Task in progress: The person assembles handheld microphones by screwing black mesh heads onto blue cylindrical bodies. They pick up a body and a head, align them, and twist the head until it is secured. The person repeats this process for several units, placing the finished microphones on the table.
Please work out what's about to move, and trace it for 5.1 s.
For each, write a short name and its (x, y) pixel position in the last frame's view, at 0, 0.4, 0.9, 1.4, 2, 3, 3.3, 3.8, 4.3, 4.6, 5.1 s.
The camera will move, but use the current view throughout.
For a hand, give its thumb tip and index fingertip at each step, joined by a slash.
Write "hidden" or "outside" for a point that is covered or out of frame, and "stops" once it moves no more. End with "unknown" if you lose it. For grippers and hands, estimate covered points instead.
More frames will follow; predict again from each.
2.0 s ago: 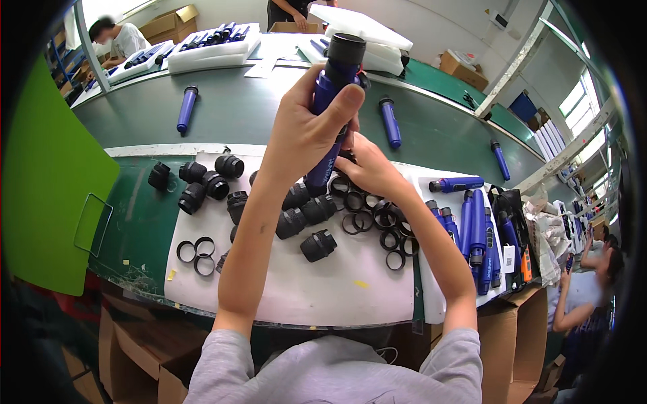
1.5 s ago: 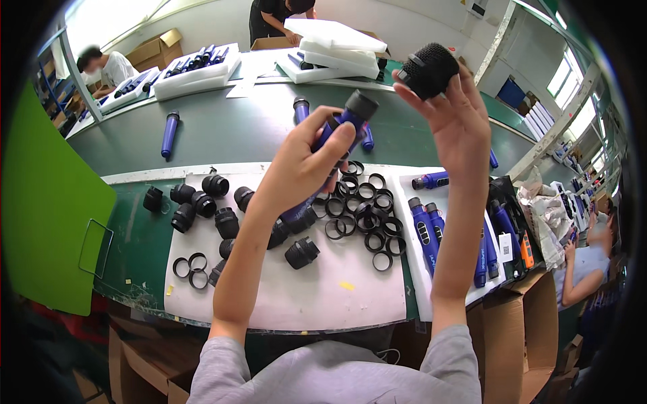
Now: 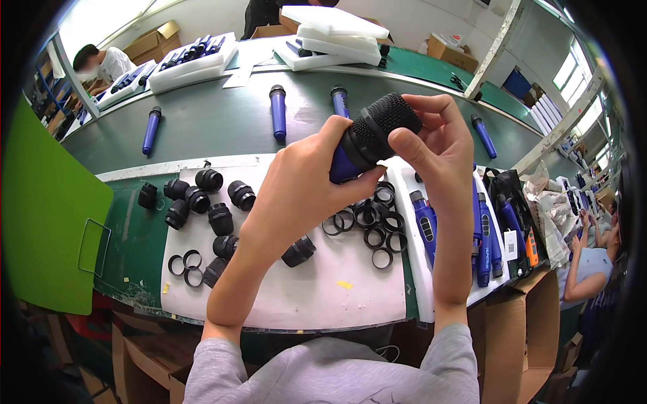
blue microphone body: (339, 170) (343, 174) (340, 215) (338, 256) (340, 297) (339, 266) (335, 256) (330, 247) (327, 237) (325, 221) (321, 210)
black mesh microphone head: (388, 123) (394, 131) (426, 190) (439, 244) (449, 301) (436, 253) (426, 237) (421, 225) (418, 212) (410, 192) (398, 177)
left hand: (371, 175)/(349, 134) (377, 181)/(353, 140) (394, 226)/(383, 176) (392, 283)/(399, 218) (381, 331)/(409, 267) (382, 290)/(391, 223) (370, 274)/(381, 216) (370, 262)/(375, 211) (371, 247)/(372, 193) (376, 230)/(367, 180) (374, 216)/(357, 174)
right hand: (390, 134)/(405, 99) (386, 142)/(418, 105) (412, 202)/(407, 129) (420, 329)/(432, 191) (426, 369)/(453, 248) (429, 305)/(439, 214) (421, 289)/(429, 199) (419, 269)/(423, 190) (426, 251)/(436, 174) (431, 232)/(426, 152) (420, 217)/(416, 140)

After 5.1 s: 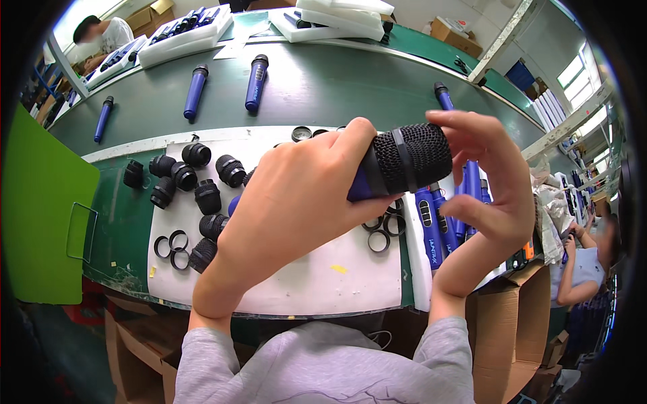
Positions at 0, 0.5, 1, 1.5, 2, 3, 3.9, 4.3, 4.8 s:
blue microphone body: (318, 189) (332, 183) (336, 176) (340, 179) (365, 175) (381, 239) (388, 202) (386, 174) (373, 150)
black mesh microphone head: (411, 157) (414, 151) (411, 146) (415, 152) (462, 145) (514, 196) (471, 153) (454, 127) (390, 64)
left hand: (378, 197)/(361, 150) (378, 192)/(361, 142) (380, 187)/(357, 141) (379, 191)/(357, 147) (391, 214)/(381, 162) (393, 274)/(383, 259) (404, 228)/(390, 214) (407, 195)/(395, 175) (387, 124)/(384, 126)
right hand: (434, 205)/(433, 116) (438, 191)/(440, 117) (421, 185)/(417, 103) (409, 183)/(418, 123) (465, 170)/(444, 108) (472, 247)/(459, 180) (437, 178)/(427, 134) (424, 128)/(402, 100) (428, 62)/(371, 76)

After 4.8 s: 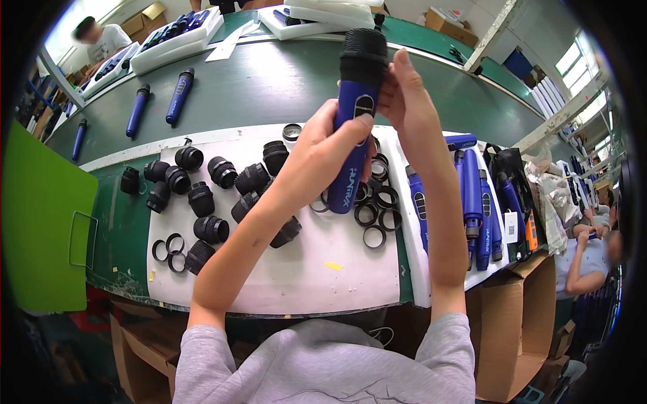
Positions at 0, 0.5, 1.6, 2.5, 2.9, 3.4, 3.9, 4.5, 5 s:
blue microphone body: (351, 144) (307, 119) (256, 89) stops
black mesh microphone head: (364, 54) (278, 50) (255, 66) stops
blue microphone body: (435, 214) (435, 214) (435, 214) (436, 232) (124, 209) (218, 129) (241, 141) (275, 148) (292, 131)
black plastic ring: (320, 202) (320, 202) (320, 202) (320, 202) (320, 202) (323, 200) (329, 175) (347, 108) (341, 89)
left hand: (371, 116)/(370, 119) (321, 81)/(334, 91) (268, 63)/(270, 44) (341, 93)/(338, 76) (394, 155)/(368, 94) (350, 112)/(324, 94) (355, 131)/(330, 124) (371, 151)/(340, 97) (367, 131)/(340, 74)
right hand: (409, 49)/(354, 69) (318, 134)/(336, 90) (390, 115)/(404, 113) (443, 183)/(455, 142) (390, 115)/(416, 17) (331, 213)/(329, 187) (369, 102)/(375, 93) (372, 116)/(378, 70) (297, 224)/(291, 202)

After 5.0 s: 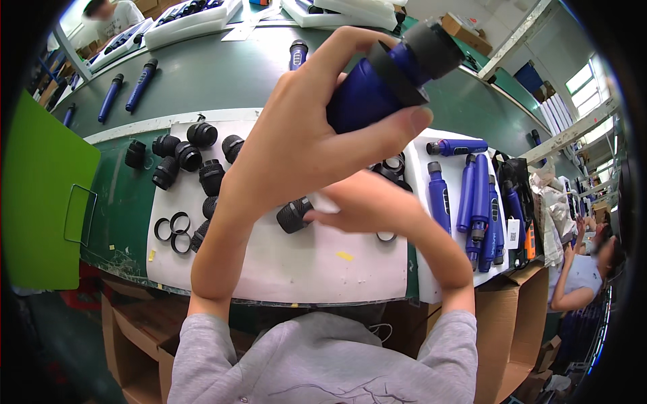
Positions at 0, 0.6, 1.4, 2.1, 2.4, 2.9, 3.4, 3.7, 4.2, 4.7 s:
blue microphone body: (354, 106) (368, 105) (388, 120) (399, 134) (396, 131) (388, 132) (394, 136) (387, 133) (391, 134) (388, 141)
black mesh microphone head: (295, 215) (437, 81) (435, 87) (451, 110) (449, 103) (447, 112) (438, 110) (432, 107) (426, 106) (419, 119)
black plastic ring: (395, 76) (380, 84) (385, 106) (398, 124) (399, 119) (389, 125) (391, 127) (387, 124) (386, 121) (384, 131)
left hand: (414, 119)/(389, 62) (410, 117)/(379, 96) (408, 140)/(386, 97) (407, 155)/(391, 114) (407, 154)/(390, 112) (399, 160)/(386, 116) (411, 163)/(393, 116) (403, 156)/(382, 113) (401, 148)/(375, 108) (397, 157)/(379, 119)
right hand: (313, 210)/(309, 187) (422, 89)/(420, 66) (435, 101)/(432, 60) (445, 139)/(453, 71) (442, 129)/(454, 67) (437, 141)/(446, 75) (432, 137)/(439, 77) (425, 132)/(432, 75) (419, 120)/(423, 79) (412, 127)/(418, 96)

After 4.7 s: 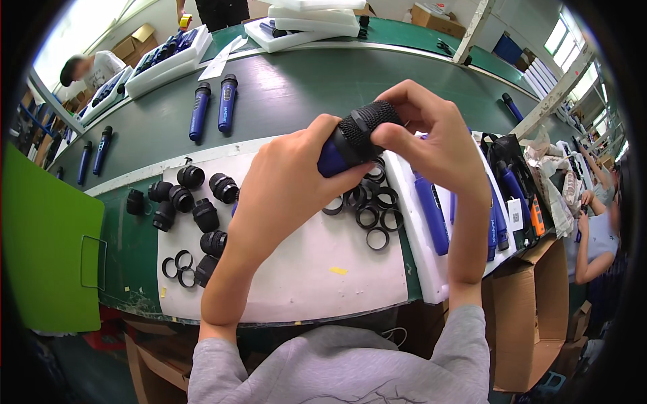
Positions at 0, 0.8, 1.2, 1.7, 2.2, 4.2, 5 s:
blue microphone body: (323, 165) (327, 165) (321, 172) (311, 174) (307, 173) (310, 174) (314, 174)
right hand: (366, 138)/(373, 104) (398, 162)/(380, 99) (386, 155)/(372, 104) (374, 135)/(365, 113) (371, 134)/(363, 110) (363, 104)/(377, 132) (365, 120)/(377, 132)

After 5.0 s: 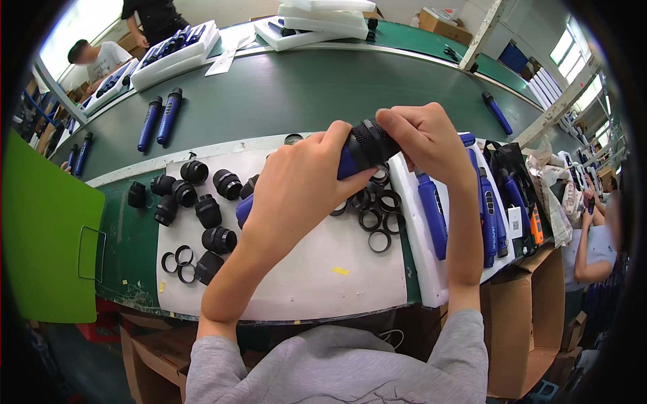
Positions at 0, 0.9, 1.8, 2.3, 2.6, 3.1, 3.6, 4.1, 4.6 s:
blue microphone body: (318, 175) (346, 188) (369, 219) (386, 253) (379, 189) (371, 191) (367, 193) (387, 237) (380, 249)
black mesh microphone head: (376, 140) (410, 157) (426, 168) (464, 190) (447, 163) (452, 189) (439, 178) (466, 235) (461, 242)
black plastic ring: (357, 153) (379, 170) hidden hidden hidden hidden hidden hidden hidden
left hand: (361, 172)/(339, 141) (401, 200)/(379, 184) (404, 227)/(395, 225) (410, 280)/(402, 265) (400, 214)/(392, 186) (391, 220)/(390, 195) (401, 216)/(394, 195) (414, 254)/(425, 226) (419, 265)/(424, 240)
right hand: (372, 123)/(383, 135) (440, 146)/(375, 80) (439, 116)/(393, 70) (472, 199)/(451, 130) (431, 147)/(440, 117) (417, 177)/(438, 150) (388, 161)/(414, 148) (421, 280)/(420, 222) (437, 288)/(419, 259)

